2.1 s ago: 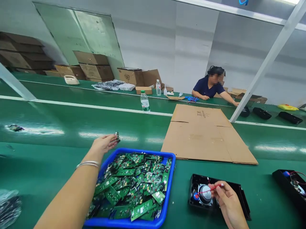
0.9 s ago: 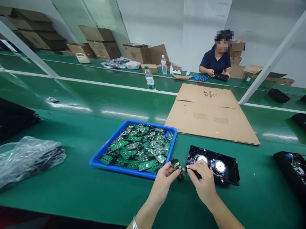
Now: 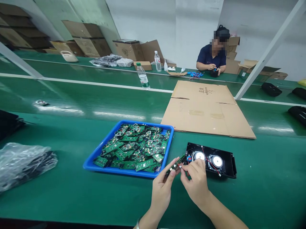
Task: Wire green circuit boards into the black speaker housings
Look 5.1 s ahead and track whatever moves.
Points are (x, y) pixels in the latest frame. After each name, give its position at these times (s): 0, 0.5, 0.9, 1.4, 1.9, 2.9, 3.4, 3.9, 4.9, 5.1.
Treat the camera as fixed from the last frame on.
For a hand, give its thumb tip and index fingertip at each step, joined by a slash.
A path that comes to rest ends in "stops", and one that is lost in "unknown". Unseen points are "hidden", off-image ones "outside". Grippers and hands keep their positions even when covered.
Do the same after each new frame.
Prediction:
green circuit board: (176, 166) (177, 169) (181, 166) (184, 178) (195, 165) (198, 158) (197, 159) (196, 162) (197, 162) (200, 159)
left hand: (175, 169)/(177, 159) (178, 172)/(180, 164) (177, 174)/(178, 171) (190, 185)/(187, 174) (200, 169)/(196, 162) (202, 162)/(203, 155) (201, 161)/(203, 156) (200, 162)/(204, 159) (202, 164)/(201, 159) (204, 161)/(203, 156)
right hand: (184, 167)/(180, 171) (185, 168)/(181, 168) (186, 169)/(181, 167) (217, 168)/(212, 159) (216, 159)/(213, 160) (205, 159)/(202, 162) (205, 160)/(201, 162) (205, 160)/(201, 157) (208, 151)/(208, 154) (216, 158)/(214, 160)

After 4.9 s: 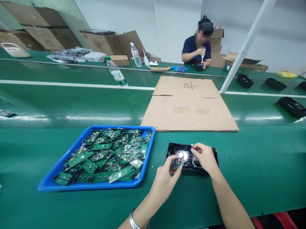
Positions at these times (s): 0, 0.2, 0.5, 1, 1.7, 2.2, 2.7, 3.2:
green circuit board: (177, 163) (181, 159) (183, 157) (183, 158) (182, 159) (182, 157) (183, 167) (200, 169)
black speaker housing: (191, 158) (191, 158) (191, 158) (191, 158) (191, 158) (192, 158) (190, 161) (208, 158)
left hand: (182, 165)/(181, 159) (185, 161)/(184, 155) (186, 159)/(186, 153) (184, 160)/(188, 154) (183, 161)/(188, 155) (186, 162)/(184, 158) (182, 174)/(182, 163) (176, 169)/(175, 166)
right hand: (191, 149)/(191, 153) (198, 155)/(197, 158) (192, 161)/(188, 165) (191, 160)/(189, 164) (188, 158)/(186, 157) (203, 165)/(206, 144) (202, 171)/(203, 150) (219, 172)/(226, 155)

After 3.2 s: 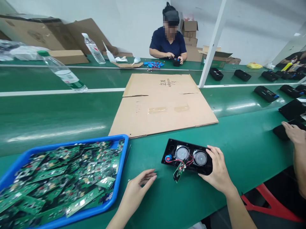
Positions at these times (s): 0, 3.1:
green circuit board: (179, 171) (252, 133)
black speaker housing: (188, 157) (259, 143)
left hand: (155, 177)/(156, 173) (145, 155)/(148, 152)
right hand: (201, 168)/(206, 150) (210, 163)/(214, 155)

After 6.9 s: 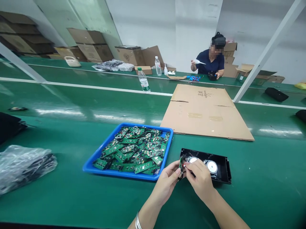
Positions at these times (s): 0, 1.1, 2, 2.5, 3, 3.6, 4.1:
green circuit board: (182, 168) (191, 172) (194, 165) (193, 165) (193, 167) (185, 168) (191, 167)
left hand: (183, 169)/(186, 160) (198, 177)/(195, 168) (199, 168)/(198, 159) (197, 168)/(200, 162) (195, 169)/(200, 163) (189, 167)/(191, 165) (195, 169)/(198, 166)
right hand: (188, 166)/(183, 169) (208, 178)/(203, 181) (201, 165)/(199, 170) (200, 166)/(197, 165) (197, 167)/(198, 170) (204, 162)/(199, 158) (195, 170)/(197, 173)

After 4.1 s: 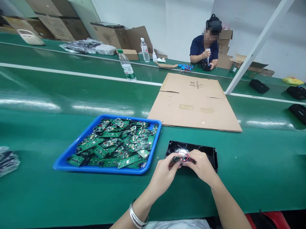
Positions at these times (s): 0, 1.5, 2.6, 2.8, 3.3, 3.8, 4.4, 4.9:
green circuit board: (178, 160) (185, 156) (185, 158) (185, 157) (185, 155) (265, 141) (291, 142) (288, 141)
black speaker housing: (192, 157) (192, 157) (192, 157) (192, 157) (189, 157) (264, 146) (282, 152) (282, 155)
left hand: (181, 162)/(185, 158) (185, 156)/(185, 151) (185, 159)/(192, 155) (184, 158)/(186, 153) (185, 155)/(181, 147) unknown
right hand: (183, 162)/(185, 165) (191, 159)/(187, 161) (188, 158)/(185, 155) (190, 164)/(189, 150) (196, 175)/(196, 148) (263, 160)/(273, 153) (276, 149)/(296, 149) (215, 163)/(203, 156)

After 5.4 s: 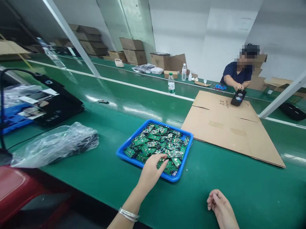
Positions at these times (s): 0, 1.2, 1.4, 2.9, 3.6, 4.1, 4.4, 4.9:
green circuit board: (171, 155) hidden hidden (174, 172) (180, 180) (181, 180) (180, 183) (206, 185)
black speaker housing: (238, 97) (233, 135) (233, 139) (221, 173) stops
right hand: (214, 190)/(210, 196) (233, 140)/(232, 138) (234, 146)/(233, 147) (182, 175)/(176, 177) (186, 178)/(187, 191) (183, 177)/(184, 190) (221, 170)/(220, 166) (225, 170)/(222, 170)

